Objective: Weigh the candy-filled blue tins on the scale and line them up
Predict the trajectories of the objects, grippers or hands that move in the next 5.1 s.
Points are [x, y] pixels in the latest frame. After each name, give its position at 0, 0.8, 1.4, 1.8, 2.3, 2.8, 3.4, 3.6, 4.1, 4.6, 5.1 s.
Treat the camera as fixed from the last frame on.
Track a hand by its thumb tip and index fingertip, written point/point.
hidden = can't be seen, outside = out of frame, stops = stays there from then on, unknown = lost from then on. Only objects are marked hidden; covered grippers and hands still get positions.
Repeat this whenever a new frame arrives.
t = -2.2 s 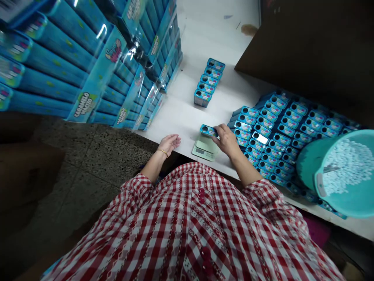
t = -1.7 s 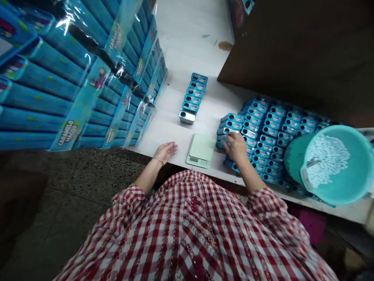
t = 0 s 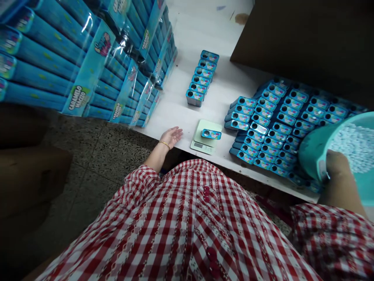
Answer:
blue candy tin: [211, 134] [211, 135] [208, 128] [205, 127] [203, 128] [209, 129] [212, 132] stops
left hand: [178, 128]/[178, 128] [209, 140]/[210, 131] [200, 129]/[203, 122] [193, 119]/[200, 120] [192, 120]/[199, 120] [197, 124]/[203, 124] [184, 124]/[186, 124] [178, 125]/[180, 123] [173, 126]/[174, 125] stops

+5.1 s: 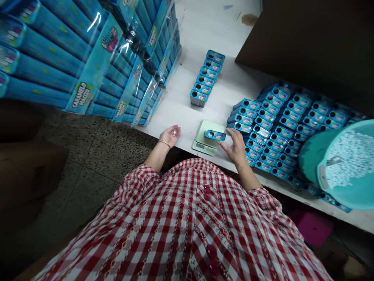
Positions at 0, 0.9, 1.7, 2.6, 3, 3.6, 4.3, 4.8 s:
blue candy tin: [215, 135] [214, 135] [198, 104] stops
blue candy tin: [243, 127] [243, 127] [243, 126] [227, 142] stops
metal tweezers: [334, 162] [334, 162] [334, 162] [334, 162] [334, 162] [340, 165] [344, 167] [347, 168]
left hand: [175, 127]/[176, 126] [202, 131]/[206, 125] [200, 115]/[198, 107] [195, 128]/[192, 126] [193, 128]/[191, 126] [193, 128]/[191, 126] [199, 127]/[198, 127] [202, 127]/[200, 127]
right hand: [219, 142]/[225, 129] [217, 141]/[217, 131] [238, 132]/[238, 130] [238, 150]/[240, 144] [237, 151]/[241, 141] [329, 156]/[332, 159] unknown

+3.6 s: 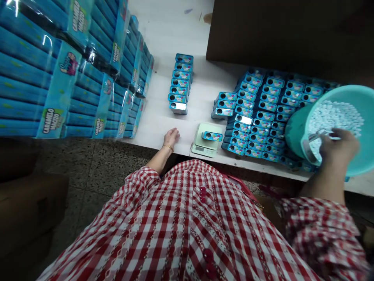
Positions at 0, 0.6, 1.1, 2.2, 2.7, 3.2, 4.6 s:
metal tweezers: [321, 136] [325, 137] [328, 138] [211, 134] [316, 145] [314, 142] hidden
left hand: [178, 129]/[177, 129] [183, 128]/[183, 128] [185, 127]/[185, 128] [193, 132]/[193, 132] [187, 130]/[187, 130] [189, 130]/[188, 130] unknown

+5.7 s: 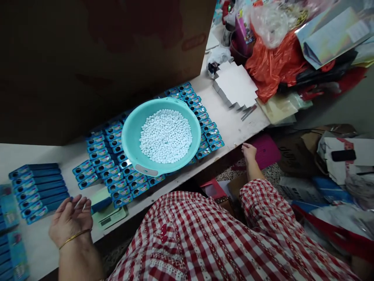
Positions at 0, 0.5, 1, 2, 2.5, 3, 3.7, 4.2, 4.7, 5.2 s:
metal tweezers: hidden hidden hidden [73, 217] [84, 209] [75, 228] [62, 226] [66, 211] [89, 194] [118, 153]
left hand: [80, 201]/[69, 199] [29, 235]/[29, 236] [20, 265]/[23, 262] [81, 238]/[80, 239] [71, 254]/[66, 250] [66, 256]/[60, 252] [42, 238]/[41, 235] [21, 254]/[32, 244] [19, 265]/[26, 256] [20, 267]/[27, 259]
right hand: [245, 143]/[245, 141] [163, 158]/[159, 150] unknown

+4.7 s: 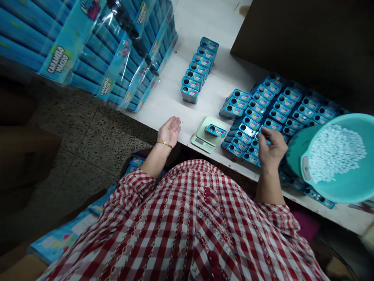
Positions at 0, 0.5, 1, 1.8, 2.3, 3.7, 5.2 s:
blue candy tin: [216, 131] [216, 131] [216, 131] [216, 131] [216, 131] [198, 112] [187, 100]
metal tweezers: [262, 136] [358, 153] [339, 152] [229, 126] [225, 127] hidden hidden
left hand: [171, 117]/[176, 116] [169, 119]/[172, 117] [173, 120]/[174, 119] [179, 125]/[181, 124] [178, 125]/[180, 125] [167, 132]/[168, 133] [182, 135]/[181, 130]
right hand: [260, 134]/[260, 129] [345, 141]/[346, 140] [326, 145]/[325, 149] [225, 127]/[223, 124] [223, 128]/[221, 124] [199, 117]/[200, 112] [234, 131]/[231, 130]

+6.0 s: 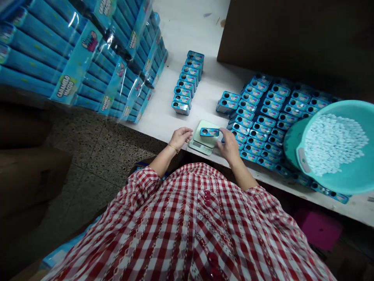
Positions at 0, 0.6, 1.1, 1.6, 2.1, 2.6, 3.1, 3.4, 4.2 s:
blue candy tin: [210, 132] [206, 132] [203, 132] [208, 134] [208, 134] [204, 134] [177, 114] stops
blue candy tin: [229, 104] [229, 104] [229, 104] [229, 104] [229, 104] [229, 104] [229, 104] [228, 105] [207, 133]
left hand: [191, 134]/[192, 132] [184, 131]/[187, 132] [186, 128]/[190, 129] [177, 132]/[178, 131] [172, 134]/[173, 132] [165, 134]/[166, 133] [174, 126]/[174, 125] [180, 119]/[179, 115] [175, 132]/[176, 131]
right hand: [218, 140]/[218, 130] [209, 136]/[208, 129] [207, 136]/[205, 129] [213, 138]/[219, 122] [215, 136]/[221, 123] [208, 137]/[207, 131] [189, 118]/[187, 111] [226, 107]/[225, 106] [220, 131]/[220, 126]

